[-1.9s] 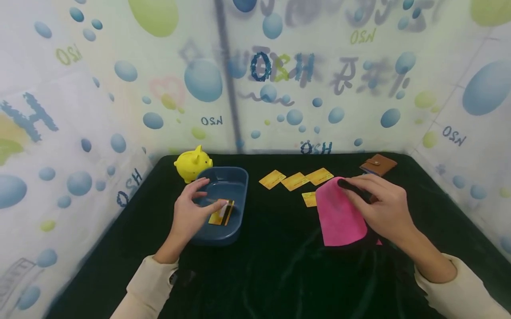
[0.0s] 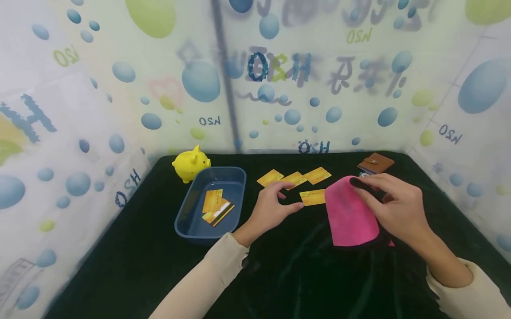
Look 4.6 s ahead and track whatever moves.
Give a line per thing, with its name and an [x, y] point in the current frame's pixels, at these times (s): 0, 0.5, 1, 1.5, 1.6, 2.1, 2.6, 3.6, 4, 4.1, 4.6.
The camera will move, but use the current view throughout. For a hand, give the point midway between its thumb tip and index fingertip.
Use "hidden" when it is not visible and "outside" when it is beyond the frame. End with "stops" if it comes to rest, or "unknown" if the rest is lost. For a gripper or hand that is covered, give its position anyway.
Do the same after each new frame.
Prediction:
pink cloth: [350, 214] [353, 213] [356, 214] [355, 213] [355, 213] [355, 215] [355, 218] [331, 222] [328, 225] [329, 225] [333, 223]
gold bank card: [313, 198] [313, 198] [313, 198] [315, 194] [314, 195] [315, 195] [310, 195] [305, 190] [309, 198] [311, 200] [314, 203]
left hand: [295, 195] [300, 195] [301, 196] [301, 196] [300, 197] [300, 198] [301, 193] [301, 201] [307, 206] [307, 206] [310, 210]
right hand: [353, 187] [358, 187] [358, 187] [357, 186] [357, 187] [356, 189] [355, 192] [321, 198] [311, 201] [312, 201] [317, 194]

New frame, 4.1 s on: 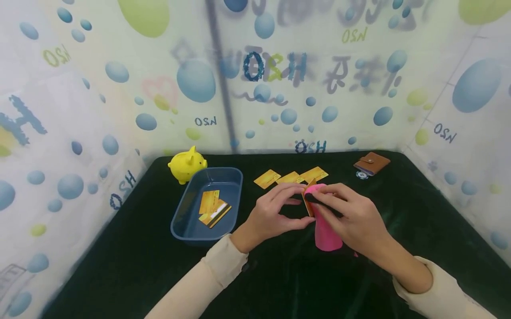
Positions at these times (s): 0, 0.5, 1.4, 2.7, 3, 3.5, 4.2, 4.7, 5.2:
pink cloth: [327, 226] [330, 223] [331, 218] stops
gold bank card: [307, 202] [311, 206] [303, 184] [310, 193] [309, 193] [305, 187] [306, 191] stops
left hand: [304, 207] [307, 210] [289, 195] [290, 196] [291, 194] [289, 194] [290, 191] [290, 189] [293, 193]
right hand: [309, 201] [314, 194] [326, 189] stops

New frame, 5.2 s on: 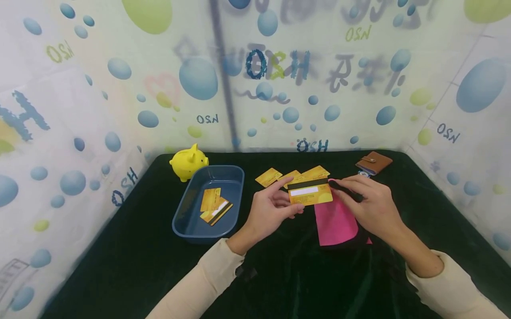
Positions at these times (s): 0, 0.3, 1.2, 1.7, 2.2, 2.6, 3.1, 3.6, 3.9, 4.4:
pink cloth: [335, 218] [335, 218] [333, 206] [320, 219] [318, 215] [318, 213] [318, 219] [322, 217] stops
gold bank card: [310, 192] [310, 193] [303, 189] [299, 195] [297, 201] [297, 201] [300, 200] [303, 199] [303, 196] [302, 190]
left hand: [294, 191] [295, 193] [293, 196] [293, 200] [295, 202] [295, 202] [296, 205] [295, 208] [294, 205] [295, 198]
right hand: [330, 189] [331, 188] [332, 178] [308, 192] [299, 203] [299, 205] [304, 194] [314, 188] [316, 186] [320, 186]

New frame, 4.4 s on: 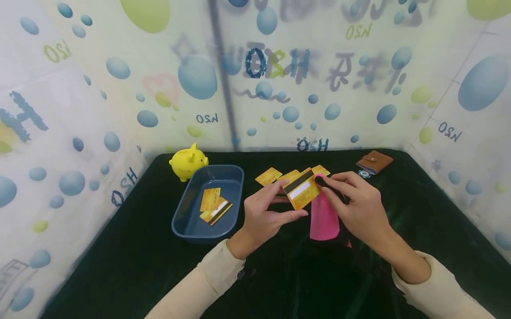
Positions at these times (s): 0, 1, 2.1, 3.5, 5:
pink cloth: [324, 214] [315, 218] [324, 213] [327, 216] [346, 215]
gold bank card: [302, 190] [298, 189] [271, 184] hidden [205, 218]
left hand: [295, 198] [296, 198] [262, 195] [237, 189] [287, 182]
right hand: [320, 186] [303, 200] [320, 184] [323, 187] [343, 186]

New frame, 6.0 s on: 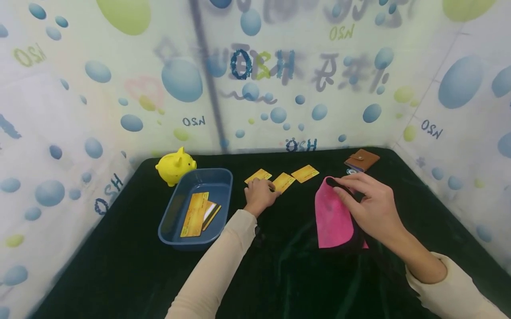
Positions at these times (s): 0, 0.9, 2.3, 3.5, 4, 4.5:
pink cloth: [333, 216] [331, 217] [311, 215] [310, 207] [315, 210] [314, 212]
gold bank card: [282, 183] [286, 185] [290, 186] [289, 196] [283, 191] [291, 190]
left hand: [273, 190] [279, 189] [286, 194] [288, 204] [276, 199] [274, 203]
right hand: [330, 188] [328, 188] [299, 190] [305, 180] [312, 181] [312, 182]

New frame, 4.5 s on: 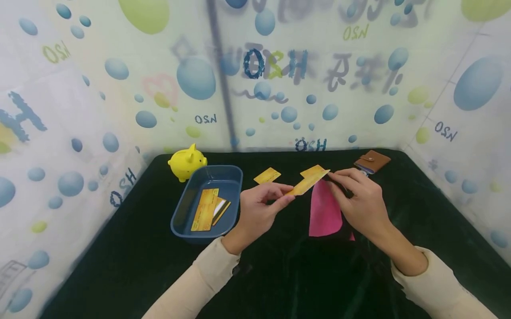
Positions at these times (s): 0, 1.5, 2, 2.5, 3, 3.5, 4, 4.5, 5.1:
pink cloth: [325, 210] [326, 212] [328, 208] [320, 212] [313, 210] [315, 212] [315, 211] [320, 210] [320, 210]
gold bank card: [309, 183] [300, 183] [299, 184] [300, 188] [297, 197] [299, 196] [297, 192] [293, 181] [270, 173]
left hand: [286, 199] [287, 189] [287, 189] [291, 195] [297, 198] [295, 201] [290, 201] [282, 191] [260, 184]
right hand: [324, 181] [323, 182] [324, 180] [311, 189] [299, 198] [302, 193] [305, 187] [313, 185] [316, 185]

